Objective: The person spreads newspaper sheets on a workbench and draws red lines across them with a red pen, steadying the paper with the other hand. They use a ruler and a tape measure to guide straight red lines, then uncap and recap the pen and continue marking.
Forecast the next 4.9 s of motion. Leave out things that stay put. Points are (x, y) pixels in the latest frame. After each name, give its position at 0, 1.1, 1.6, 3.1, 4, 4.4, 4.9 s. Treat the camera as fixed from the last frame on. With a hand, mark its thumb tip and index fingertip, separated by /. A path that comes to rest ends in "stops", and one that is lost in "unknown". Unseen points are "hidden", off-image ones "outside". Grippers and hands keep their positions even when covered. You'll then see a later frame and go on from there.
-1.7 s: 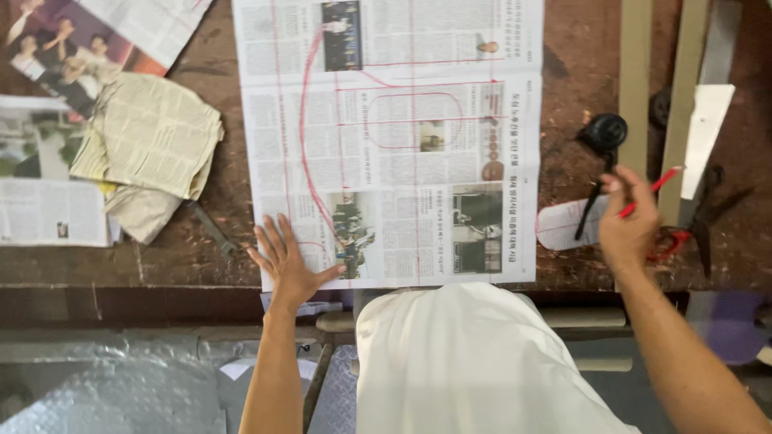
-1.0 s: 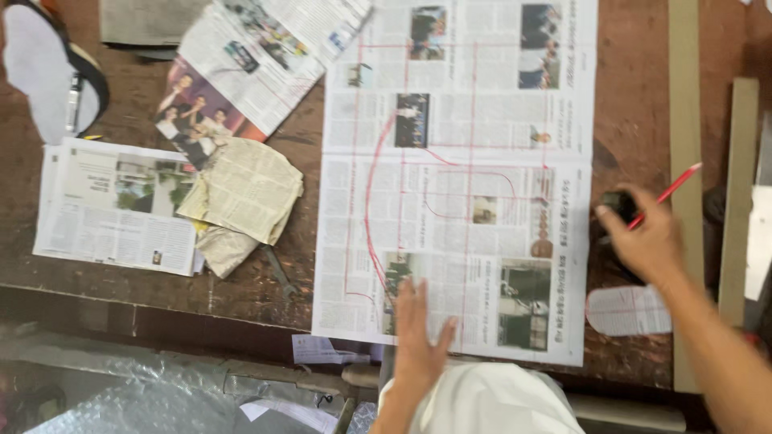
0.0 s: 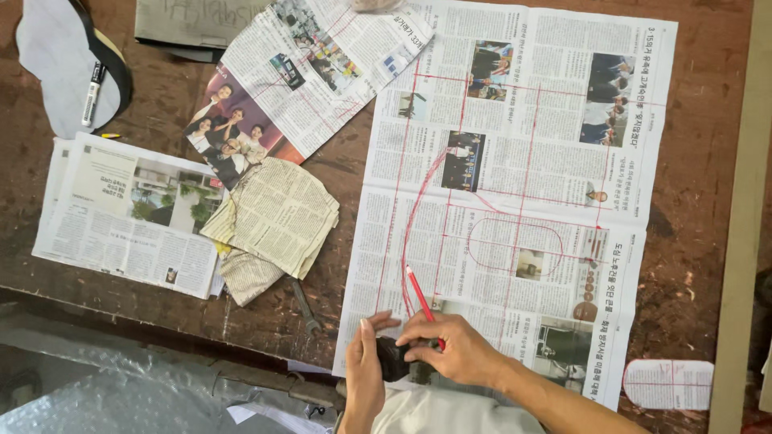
red peel-off marking pencil: (422, 301) (488, 57) (559, 114) (510, 141) (499, 137) stops
black tape measure: (391, 357) (431, 208) (433, 202) (433, 199) (438, 193) stops
left hand: (363, 322)/(388, 317) (438, 238)/(432, 204) (438, 232)/(431, 197) (443, 233)/(427, 194) (448, 226)/(433, 189) stops
right hand: (409, 358)/(403, 344) (458, 102)/(459, 98) (543, 90)/(534, 69) (499, 140)/(490, 134) (476, 140)/(472, 135) stops

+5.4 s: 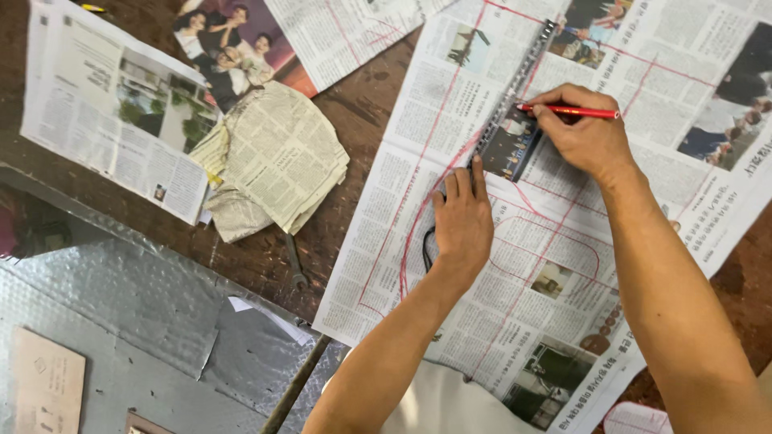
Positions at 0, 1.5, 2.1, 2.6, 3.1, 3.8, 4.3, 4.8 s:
red peel-off marking pencil: (571, 111) outside outside outside (723, 176) (718, 178) (723, 176) (748, 167)
black tape measure: (475, 162) (597, 224) (593, 222) (591, 223) (598, 223) (601, 225) (608, 223) (449, 157)
left hand: (481, 204)/(471, 158) (594, 254)/(601, 212) (588, 260)/(595, 216) (587, 262)/(595, 216) (595, 266)/(599, 217) (601, 268)/(604, 218) (603, 266)/(608, 217) (459, 182)/(455, 148)
right hand: (538, 111)/(535, 104) outside (753, 249)/(742, 235) (746, 240)/(734, 225) (688, 177)/(682, 163) (680, 179)/(674, 168) (682, 177)/(680, 167) (707, 165)/(702, 153)

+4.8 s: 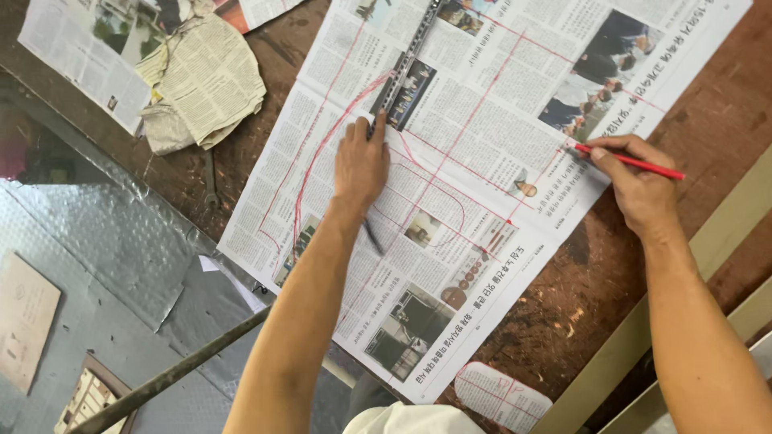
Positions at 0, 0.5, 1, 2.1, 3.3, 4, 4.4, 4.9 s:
red peel-off marking pencil: (630, 162) (639, 160) (640, 159) (531, 189) (385, 251) (361, 263) (361, 261) (361, 256)
black tape measure: (375, 121) (373, 110) (375, 112) (299, 324) (309, 288) stops
left hand: (383, 146)/(381, 113) (386, 132)/(378, 100) (386, 135)/(377, 103) (310, 334)/(307, 315) (310, 285)/(308, 282) stops
right hand: (596, 156)/(594, 145) (606, 153)/(601, 144) (608, 153)/(603, 144) (503, 197)/(503, 176) (365, 251)/(359, 241) (344, 264)/(340, 252) (343, 264)/(339, 253) (343, 257)/(339, 250)

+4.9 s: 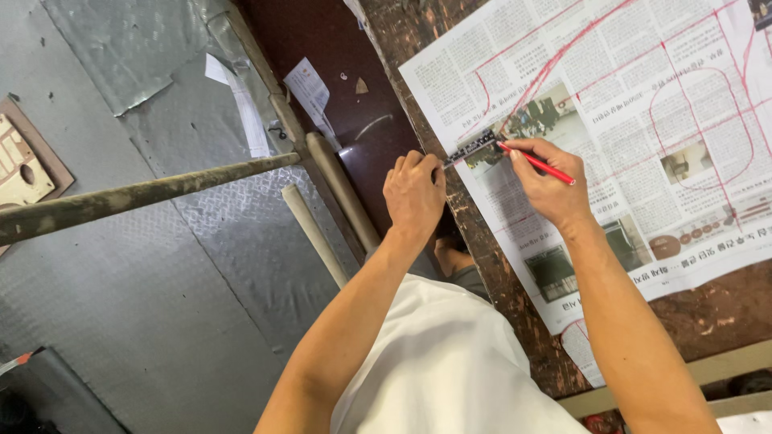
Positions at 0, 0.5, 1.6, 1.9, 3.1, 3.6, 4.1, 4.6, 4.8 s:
red peel-off marking pencil: (536, 163) (540, 159) (615, 312) (602, 303) (598, 282) (598, 281) (596, 278) (601, 276) (601, 274)
black tape measure: (438, 169) (439, 170) (502, 285) (503, 281) stops
left hand: (439, 168)/(437, 167) (440, 169)/(438, 168) (500, 273)/(499, 271) (498, 268)/(498, 266) (498, 268)/(497, 263) (500, 268)/(498, 265) stops
right hand: (513, 154)/(506, 144) (515, 150)/(509, 142) (599, 291)/(589, 272) (585, 285)/(577, 266) (577, 271)/(572, 259) (576, 270)/(571, 257) (576, 266)/(570, 256) stops

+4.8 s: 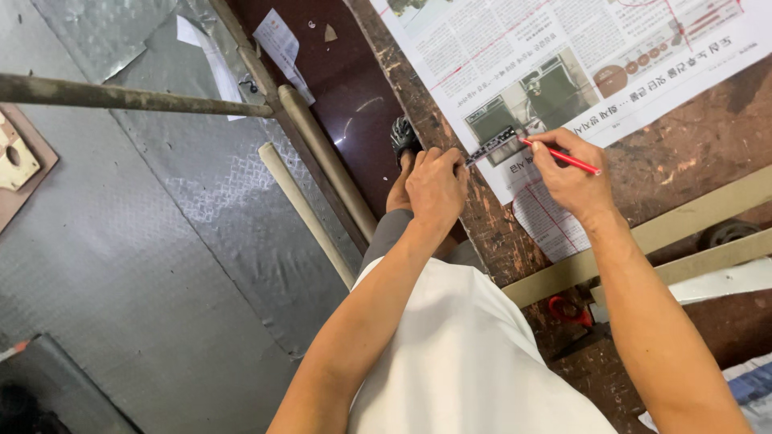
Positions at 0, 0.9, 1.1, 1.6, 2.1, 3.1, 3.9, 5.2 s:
red peel-off marking pencil: (560, 156) (690, 195) (692, 216) hidden hidden (642, 173) (628, 126) (574, 167)
black tape measure: (458, 166) (492, 158) (521, 163) (559, 194) (602, 228) stops
left hand: (462, 168)/(460, 165) (498, 173)/(500, 153) (535, 182)/(537, 159) (708, 260)/(691, 237) (741, 301)/(755, 276) (635, 181)/(659, 169) (616, 127)/(643, 122) (612, 148)/(618, 156)
right hand: (535, 145)/(533, 140) (710, 206)/(687, 201) (698, 222)/(682, 216) (693, 253)/(688, 246) (675, 272)/(677, 268) (654, 191)/(647, 191) (657, 160)/(662, 144) (612, 162)/(617, 162)

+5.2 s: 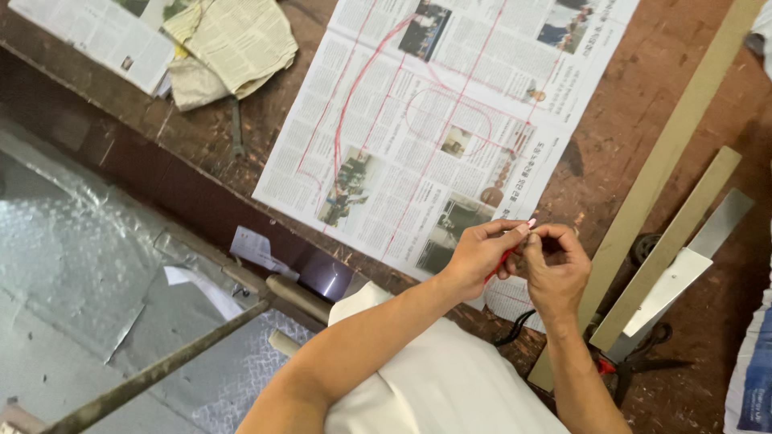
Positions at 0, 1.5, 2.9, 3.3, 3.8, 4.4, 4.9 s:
red peel-off marking pencil: (509, 251) (511, 307) (516, 308) (518, 306) (521, 304) (532, 340) (536, 343)
curled strip of pencil wrapping: hidden hidden hidden hidden (500, 285) (482, 297) (284, 247)
left hand: (523, 229)/(532, 229) (512, 301)/(527, 286) (498, 297)/(497, 292) (502, 294)/(502, 288) (498, 292)/(496, 289) (478, 287)/(475, 282) (289, 269)/(276, 283)
right hand: (531, 236)/(534, 233) (555, 333)/(555, 329) (517, 319)/(514, 309) (519, 317)/(516, 307) (531, 309)/(525, 295) (525, 328)/(511, 340) (533, 328)/(516, 337)

